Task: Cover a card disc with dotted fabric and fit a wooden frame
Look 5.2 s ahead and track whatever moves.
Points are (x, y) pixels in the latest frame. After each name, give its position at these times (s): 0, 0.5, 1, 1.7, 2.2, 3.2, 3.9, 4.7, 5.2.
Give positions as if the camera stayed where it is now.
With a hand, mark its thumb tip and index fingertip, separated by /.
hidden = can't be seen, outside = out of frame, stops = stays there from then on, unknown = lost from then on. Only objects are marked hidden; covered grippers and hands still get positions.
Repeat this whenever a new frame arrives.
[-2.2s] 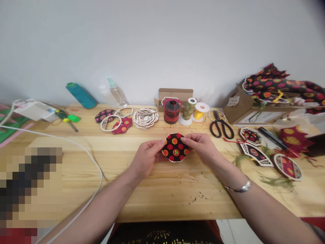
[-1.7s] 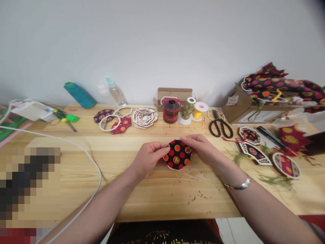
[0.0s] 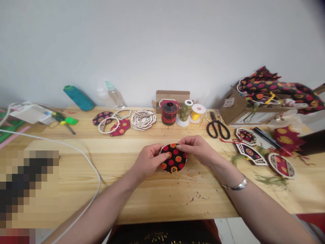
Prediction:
dotted black fabric disc with wooden frame: (173, 158) (172, 157) (171, 155) (169, 152) (167, 152) (166, 150) (165, 148) (164, 146) (164, 146)
translucent glue bottle: hidden hidden hidden hidden hidden (216, 100) (201, 123) (212, 122) (206, 130)
left hand: (173, 154)/(174, 152) (169, 147)/(171, 145) (174, 155)/(172, 144) (174, 152)/(174, 145) (170, 149)/(171, 144) (169, 150)/(172, 143) (167, 148)/(170, 141) (166, 145)/(168, 138) (166, 145)/(167, 138)
right hand: (176, 147)/(177, 149) (175, 146)/(176, 149) (175, 145)/(176, 147) (178, 139)/(177, 142) (208, 102)/(208, 102) (212, 99)/(215, 94) (204, 135)/(206, 118) (222, 123)/(219, 115) (214, 124)/(214, 119)

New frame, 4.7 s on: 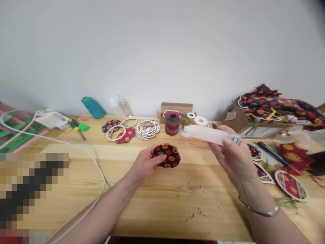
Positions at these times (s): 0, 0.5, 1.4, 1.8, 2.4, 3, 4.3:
translucent glue bottle: (212, 136) (207, 143) (205, 143) (203, 145) (200, 146) (200, 151) (195, 159)
right hand: (222, 138)/(219, 130) (215, 138)/(214, 132) (211, 140)/(213, 134) (209, 142)/(211, 135) (204, 145)/(210, 137) (202, 153)/(208, 142) (194, 164)/(198, 157)

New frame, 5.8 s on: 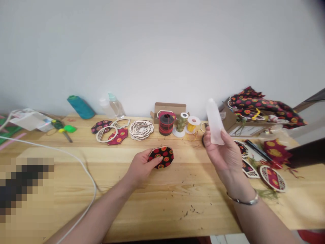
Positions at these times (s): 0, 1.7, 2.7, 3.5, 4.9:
translucent glue bottle: (215, 122) (206, 115) stops
right hand: (220, 130)/(217, 126) (199, 122)/(201, 116) (167, 185)/(168, 145) (192, 152)/(191, 142) (271, 162)/(268, 164)

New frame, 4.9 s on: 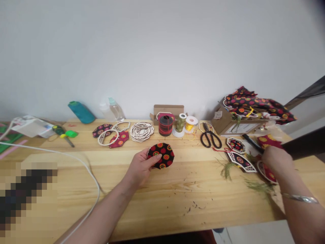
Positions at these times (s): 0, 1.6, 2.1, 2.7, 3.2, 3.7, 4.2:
dotted black fabric disc with wooden frame: (160, 155) (160, 156) (162, 157) (166, 162) (168, 163) stops
red patterned fabric scrap: (270, 142) (264, 145) (206, 131) (176, 144) (176, 148) (181, 157) (181, 157)
left hand: (163, 154)/(163, 148) (163, 155)/(164, 148) (165, 157)/(166, 149) (168, 161)/(171, 154) (170, 162)/(172, 155) (172, 165)/(174, 158) (171, 164)/(173, 158)
right hand: (267, 157)/(264, 159) (263, 135)/(266, 141) (212, 128)/(211, 129) (176, 153)/(176, 153) (176, 155)/(174, 148) (173, 158)/(173, 161) (174, 153)/(174, 161)

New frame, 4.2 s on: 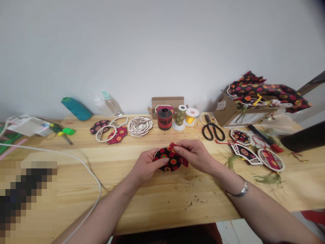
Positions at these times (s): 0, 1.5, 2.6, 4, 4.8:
dotted black fabric disc with wooden frame: (168, 159) (171, 168) (169, 161) (167, 160) (164, 153)
red patterned fabric scrap: (178, 152) (171, 155) (182, 152) (169, 152) (183, 139)
left hand: (170, 159)/(172, 153) (176, 167)/(177, 164) (171, 161)/(173, 154) (170, 158)/(170, 152) (167, 152)/(167, 147)
right hand: (173, 148)/(173, 156) (172, 154)/(168, 157) (174, 146)/(179, 155) (174, 157)/(163, 151) (189, 137)/(177, 135)

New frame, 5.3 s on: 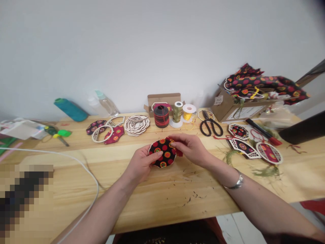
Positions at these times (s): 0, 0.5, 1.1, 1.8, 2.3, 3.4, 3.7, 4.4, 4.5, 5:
dotted black fabric disc with wooden frame: (162, 152) (162, 152) (161, 151) (153, 147) (157, 148) (165, 158) (167, 156) (168, 153) (168, 155) (165, 151)
red patterned fabric scrap: (176, 146) (180, 143) (173, 145) (177, 156) (295, 107) (253, 124) stops
left hand: (165, 152)/(166, 148) (165, 151)/(165, 146) (163, 150)/(164, 145) (157, 146)/(157, 140) (159, 147)/(159, 141) (168, 157)/(171, 151) (167, 155)/(169, 149) (164, 151)/(166, 148) (165, 151)/(166, 147) (162, 148)/(162, 146)
right hand: (171, 143)/(165, 138) (176, 135)/(176, 139) (175, 143)/(166, 141) (182, 150)/(175, 149) (292, 115)/(286, 113) (167, 151)/(171, 154) (169, 150)/(173, 152) (171, 147)/(175, 150) (171, 148)/(174, 151) (174, 139)/(176, 152)

